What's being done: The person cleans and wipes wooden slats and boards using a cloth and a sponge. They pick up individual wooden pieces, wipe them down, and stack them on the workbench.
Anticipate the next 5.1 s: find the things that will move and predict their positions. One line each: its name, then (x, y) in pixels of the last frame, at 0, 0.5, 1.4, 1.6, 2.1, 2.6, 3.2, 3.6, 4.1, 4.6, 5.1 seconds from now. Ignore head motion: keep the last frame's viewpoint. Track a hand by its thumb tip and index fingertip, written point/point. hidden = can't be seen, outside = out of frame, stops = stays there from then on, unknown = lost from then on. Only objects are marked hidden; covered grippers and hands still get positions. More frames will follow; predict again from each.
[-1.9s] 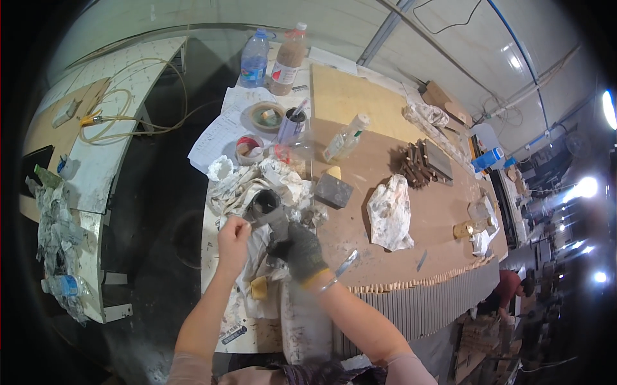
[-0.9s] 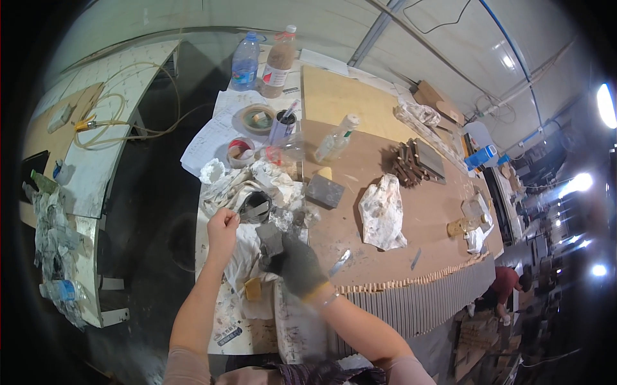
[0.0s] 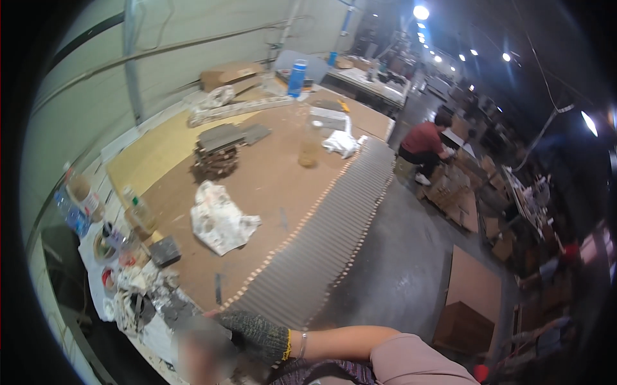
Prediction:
yellow sponge with gray sanding face: (253, 299) (338, 248) (385, 147) (385, 146) (390, 145) (389, 147) (385, 152) (391, 146) (394, 134) (398, 129) (393, 134)
gray wooden board with dowels: hidden hidden hidden hidden (386, 140) (387, 143) (383, 150) (400, 128) (395, 112) (389, 115) (389, 113)
left hand: (206, 344)/(206, 317) (327, 246)/(331, 237) (381, 143)/(387, 148) (382, 142)/(385, 145) (390, 143)/(385, 143) (389, 145)/(384, 145) (384, 151)/(380, 149) (390, 145)/(385, 143) (397, 138)/(390, 131) (398, 136)/(396, 124) (394, 139)/(391, 129)
right hand: (222, 322)/(206, 318) (395, 252)/(391, 258) (407, 168)/(402, 163) (389, 154)/(384, 151) (374, 159)/(366, 154) (379, 155)/(368, 152) (378, 159)/(372, 159) (398, 131)/(386, 136) (386, 113)/(374, 120) (378, 120)/(369, 125) (377, 115)/(368, 122)

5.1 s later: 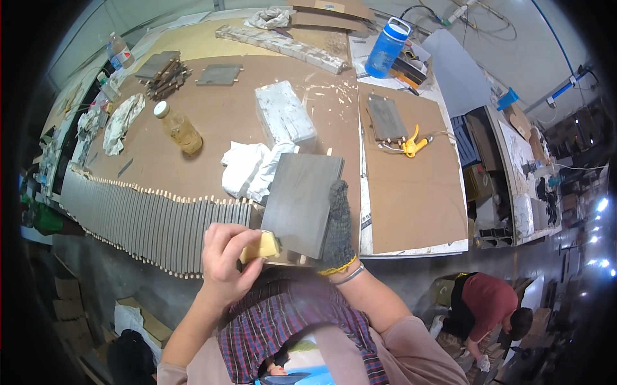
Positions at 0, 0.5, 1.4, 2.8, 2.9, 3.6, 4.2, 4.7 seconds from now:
yellow sponge with gray sanding face: (260, 246) (256, 248) (284, 231) (272, 238) (276, 241) (297, 266) (251, 224) (245, 216)
gray wooden board with dowels: (302, 204) (301, 203) (308, 225) (284, 223) (288, 225) (312, 211) (322, 206) (314, 218)
left hand: (259, 256)/(261, 234) (241, 255)/(241, 233) (288, 240)/(270, 215) (264, 236)/(274, 221) (269, 239)/(281, 228) (300, 275)/(291, 251) (255, 236)/(249, 216) (248, 225)/(234, 208)
right hand: (334, 183)/(298, 175) (347, 183)/(301, 173) (294, 269)/(288, 219) (285, 233)/(278, 215) (289, 232)/(279, 223) (350, 202)/(315, 174) (356, 199)/(326, 174) (353, 210)/(310, 184)

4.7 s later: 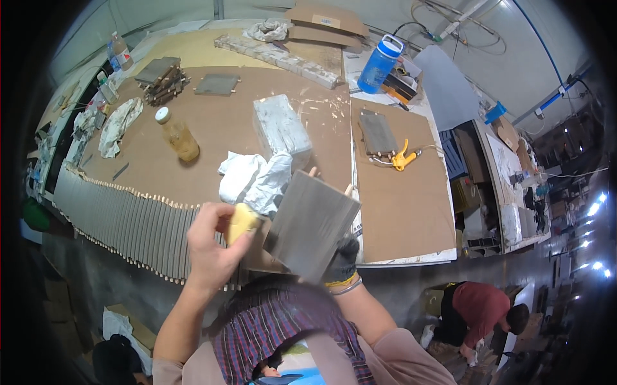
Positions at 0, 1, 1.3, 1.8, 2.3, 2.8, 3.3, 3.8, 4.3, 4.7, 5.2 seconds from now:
yellow sponge with gray sanding face: (244, 223) (319, 285) (300, 215) (232, 229) (207, 250) (195, 255) (241, 265) (256, 264) (283, 269) (234, 243) (293, 238)
gray wooden board with dowels: (310, 225) (312, 231) (301, 252) (342, 243) (301, 243) (310, 235) stops
gray wooden board with dowels: hidden hidden hidden (245, 250) (245, 250) (251, 250) (266, 251) (273, 245) (295, 226) (309, 225) (303, 232)
left hand: (246, 232)/(234, 215) (311, 283)/(311, 262) (296, 224)/(294, 205) (234, 241)/(225, 223) (211, 259)/(203, 241) (196, 262)/(192, 245) (234, 267)/(242, 251) (242, 263)/(257, 243) (270, 277)/(276, 259) (235, 256)/(231, 238) (297, 249)/(282, 226)
right hand: (347, 218)/(305, 195) (336, 222)/(306, 202) (304, 235)/(288, 212) (345, 218)/(337, 206) (312, 229)/(330, 211) (252, 240)/(255, 228) (272, 250)/(272, 240) (295, 252)/(274, 226) (329, 204)/(295, 193) (349, 210)/(305, 195) (288, 260)/(281, 236)

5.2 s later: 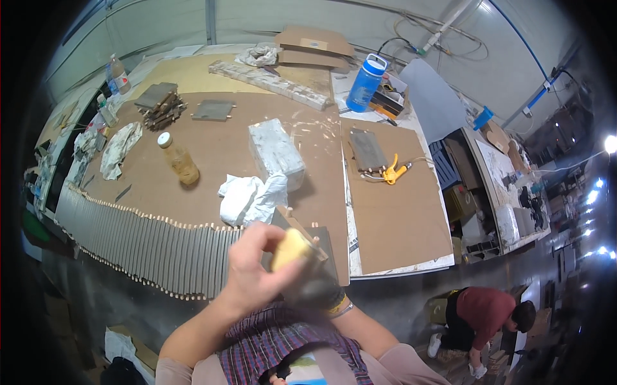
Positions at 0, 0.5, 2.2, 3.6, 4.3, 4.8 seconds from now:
yellow sponge with gray sanding face: (291, 249) (252, 228) (249, 263) (245, 231) (298, 257) (293, 253)
gray wooden board with dowels: (301, 245) (303, 269) (305, 253) (319, 259) (313, 258) (313, 253)
left hand: (295, 259)/(281, 239) (260, 236)/(249, 225) (255, 276)/(249, 257) (253, 237)/(245, 229) (299, 252)/(298, 253) (293, 248)/(294, 250)
right hand: (288, 273)/(280, 251) (315, 259)/(282, 246) (330, 229)/(303, 216) (309, 251)/(325, 225) (323, 260)/(333, 248) (326, 258)/(333, 248)

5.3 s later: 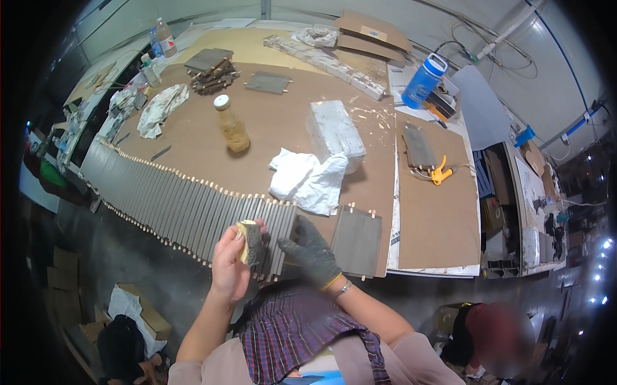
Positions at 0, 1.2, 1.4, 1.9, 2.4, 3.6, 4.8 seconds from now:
yellow sponge with gray sanding face: (249, 243) (302, 258) (332, 271) (336, 276) (358, 252) (338, 259) (303, 217)
gray wooden board with dowels: (288, 241) (337, 241) (347, 231) (352, 233) (345, 232) (366, 222) (333, 249)
left hand: (241, 233)/(253, 219) (297, 249)/(319, 237) (330, 281)/(333, 256) (317, 277)/(326, 260) (358, 257)/(349, 235) (337, 267)/(334, 245) (295, 209)/(305, 196)
right hand: (281, 240)/(291, 216) (378, 235)/(335, 222) (392, 220)/(344, 207) (388, 225)/(352, 205) (336, 270)/(328, 239) (407, 215)/(372, 197) (351, 251)/(350, 229)

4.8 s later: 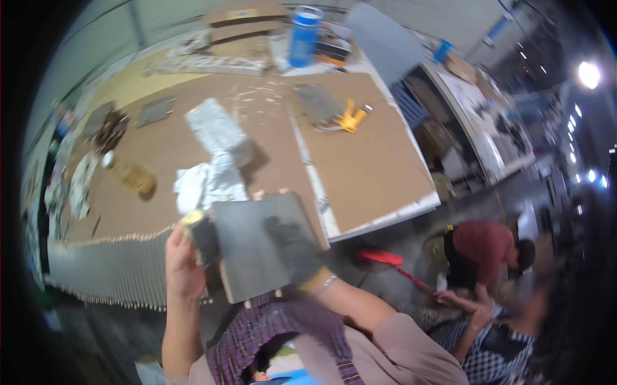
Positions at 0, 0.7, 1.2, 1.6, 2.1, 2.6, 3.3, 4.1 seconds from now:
yellow sponge with gray sanding face: (201, 234) (263, 253) (277, 273) (204, 214) (243, 269) (217, 263) (224, 215) (200, 233)
gray wooden board with dowels: (251, 248) (279, 240) (269, 247) (261, 266) (276, 225) (285, 220) (283, 241) (289, 211)
left hand: (187, 231)/(197, 212) (265, 263)/(258, 243) (275, 278)/(266, 258) (218, 224)/(202, 211) (246, 277)/(243, 260) (222, 271)/(211, 254) (235, 220)/(223, 208) (190, 232)/(195, 211)
right hand: (269, 243)/(258, 222) (267, 253)/(263, 220) (263, 260)/(250, 246) (262, 272)/(244, 242) (276, 218)/(256, 201) (323, 193)/(273, 186) (284, 247)/(267, 206) (328, 183)/(277, 175)

